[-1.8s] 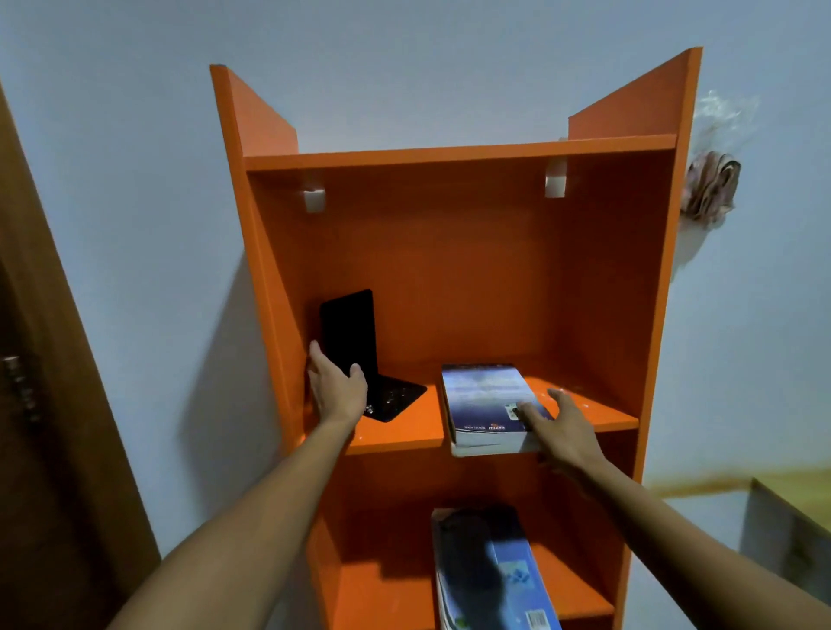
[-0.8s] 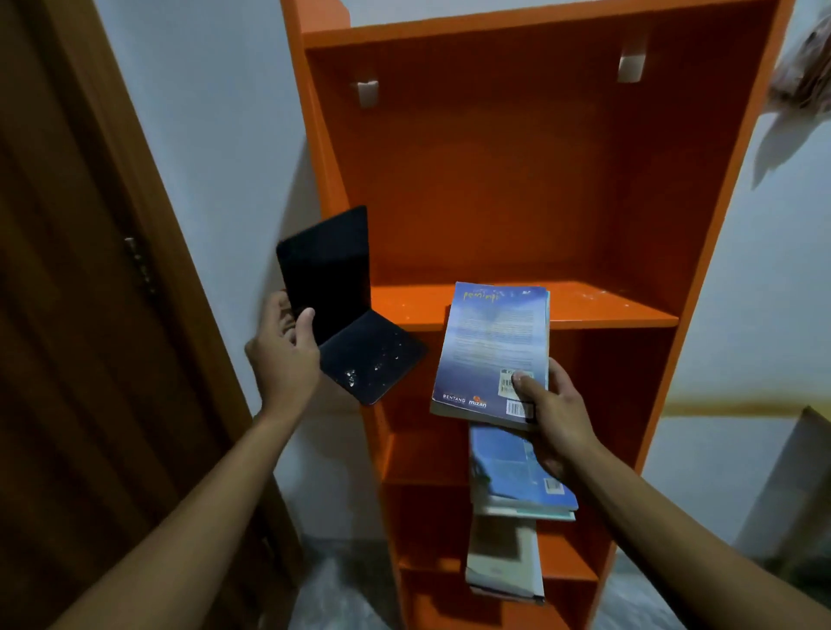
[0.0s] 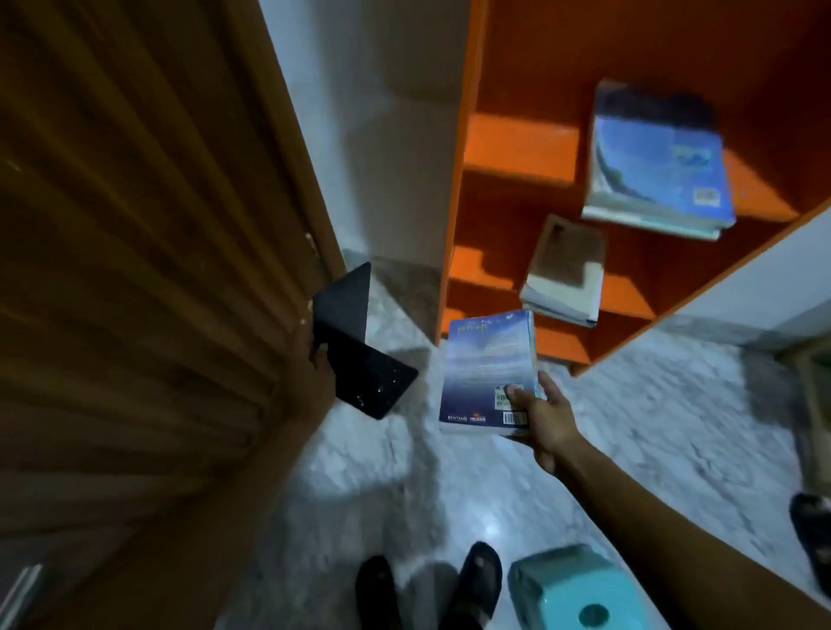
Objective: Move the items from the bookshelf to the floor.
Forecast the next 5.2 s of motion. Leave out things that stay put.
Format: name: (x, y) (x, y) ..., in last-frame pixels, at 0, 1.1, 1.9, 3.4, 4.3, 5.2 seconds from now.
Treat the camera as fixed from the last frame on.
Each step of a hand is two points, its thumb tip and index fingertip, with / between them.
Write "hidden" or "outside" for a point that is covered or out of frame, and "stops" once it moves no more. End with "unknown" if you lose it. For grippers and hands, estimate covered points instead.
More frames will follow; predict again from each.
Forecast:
black metal bookend: (356, 346) (406, 415) hidden hidden (406, 415) (406, 415)
purple-blue paperback book: (490, 370) (457, 444) hidden (470, 441) hidden hidden
stack of large light-blue books: (657, 162) (657, 162) (657, 162) (563, 341) (491, 421) (458, 447)
stack of beige books: (565, 270) (565, 270) (565, 270) (514, 357) (453, 457) hidden
left hand: (324, 339)/(309, 311) (390, 416)/(389, 414) (488, 283)/(477, 264) (503, 336)/(499, 312) (441, 446)/(441, 431) (450, 400)/(450, 393)
right hand: (510, 393)/(514, 371) (463, 461)/(470, 460) (641, 295)/(645, 285) (581, 356)/(593, 342) (505, 434)/(511, 423) (482, 435)/(504, 434)

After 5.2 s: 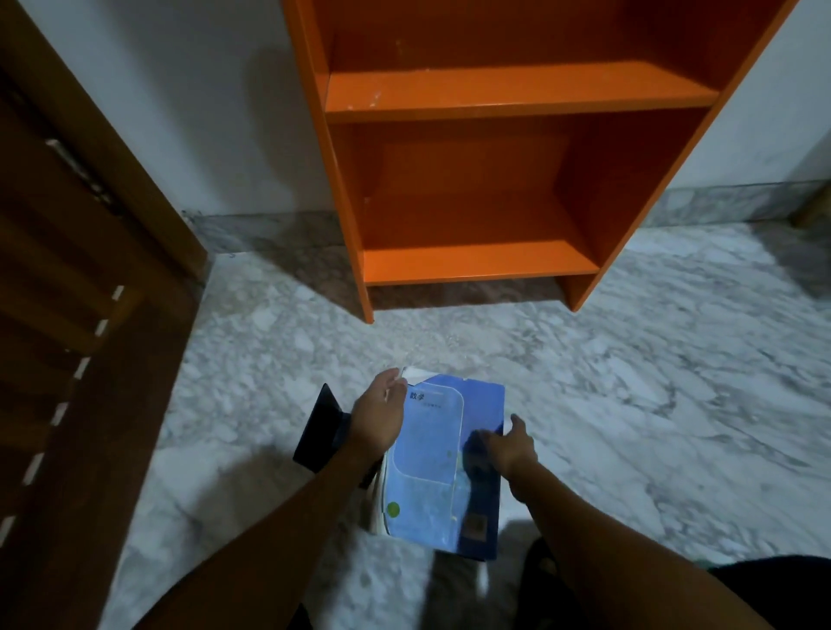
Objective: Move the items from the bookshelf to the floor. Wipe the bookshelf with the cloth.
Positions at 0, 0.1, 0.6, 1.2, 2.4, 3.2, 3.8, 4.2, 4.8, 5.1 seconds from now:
left hand: (403, 383)/(402, 373) (407, 356)/(404, 347) outside unknown
right hand: (477, 432)/(511, 419) (488, 395)/(517, 378) outside unknown

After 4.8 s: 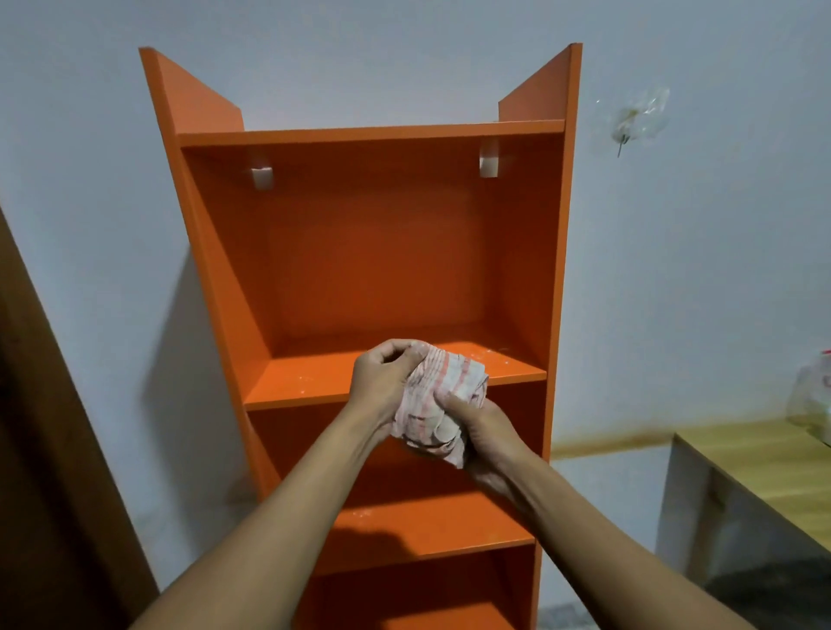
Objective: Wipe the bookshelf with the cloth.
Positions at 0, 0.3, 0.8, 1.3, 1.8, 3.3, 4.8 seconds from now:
red-striped white cloth: (439, 401) (486, 334) (468, 337) (338, 398) (467, 328) (317, 358) (255, 372)
left hand: (423, 349)/(427, 352) (371, 366)/(376, 358) (329, 391)/(329, 376) (305, 392)/(298, 380) (307, 398)/(299, 382) (256, 446)/(236, 395) (245, 483)/(236, 430)
right hand: (434, 398)/(423, 394) (493, 322)/(493, 311) (468, 343)/(473, 344) (364, 405)/(330, 388) (468, 335)/(473, 342) (313, 359)/(314, 352) (252, 377)/(243, 370)

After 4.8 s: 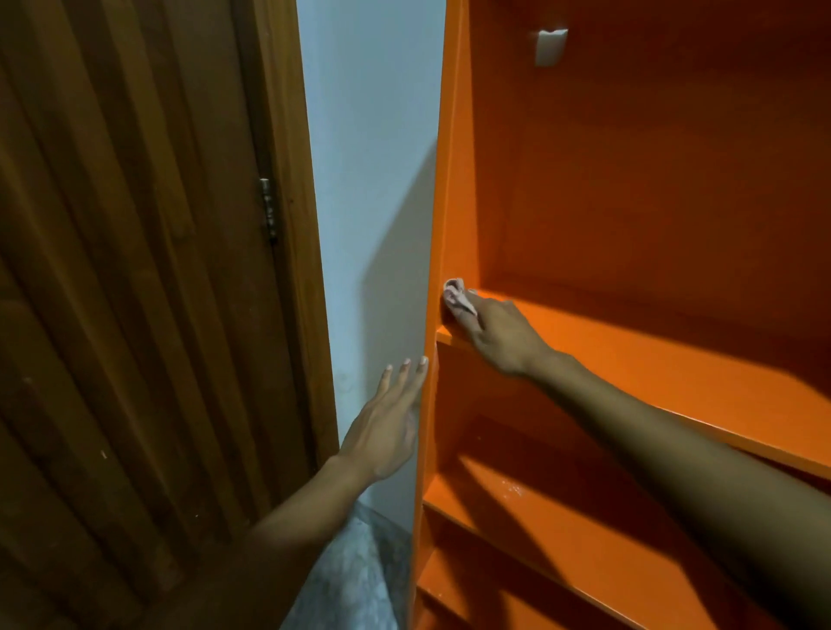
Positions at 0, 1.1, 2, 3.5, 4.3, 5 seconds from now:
red-striped white cloth: (458, 301) (829, 482) (658, 575) (492, 549) (472, 505) (455, 488)
left hand: (413, 411)/(421, 355) (508, 553)/(511, 488) (514, 583)/(502, 534) (465, 537)/(451, 509) (424, 533)/(432, 501) unknown
right hand: (454, 305)/(447, 293) (802, 513)/(830, 474) (642, 587)/(655, 560) (523, 582)/(486, 548) (488, 533)/(468, 507) unknown

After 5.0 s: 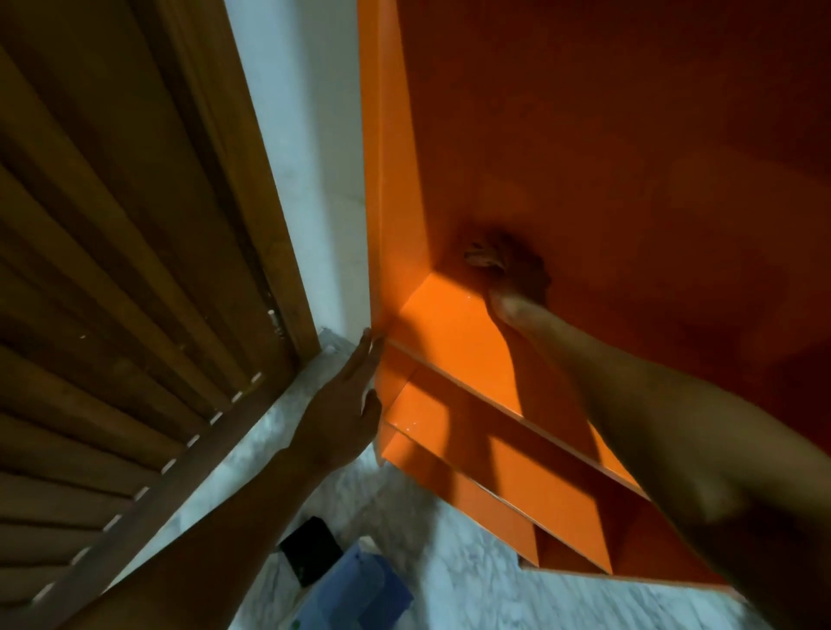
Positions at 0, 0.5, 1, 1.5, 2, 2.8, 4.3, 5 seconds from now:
red-striped white cloth: (462, 301) (448, 284) (488, 398) (602, 501) (566, 471) (613, 460) (479, 391) (492, 357)

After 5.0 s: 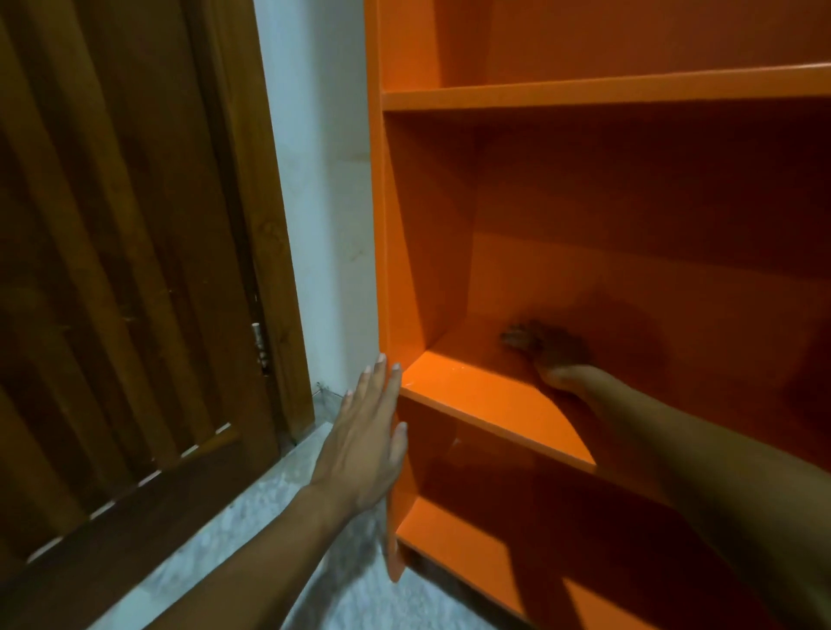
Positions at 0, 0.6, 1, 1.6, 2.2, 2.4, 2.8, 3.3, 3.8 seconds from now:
red-striped white cloth: (519, 338) (434, 349) (411, 382) (663, 483) outside outside (602, 624) (588, 604) outside
left hand: (406, 414)/(390, 356) (388, 424)/(385, 366) (370, 430)/(384, 365) (510, 544)/(501, 481) outside/(549, 604) outside/(518, 580) (492, 612)/(472, 587) (480, 593)/(461, 565) (472, 596)/(457, 561)
right hand: (516, 340)/(504, 334) (431, 351)/(430, 336) (426, 430)/(403, 422) (729, 557)/(671, 515) outside outside/(663, 608) outside/(606, 610) outside/(589, 589) outside

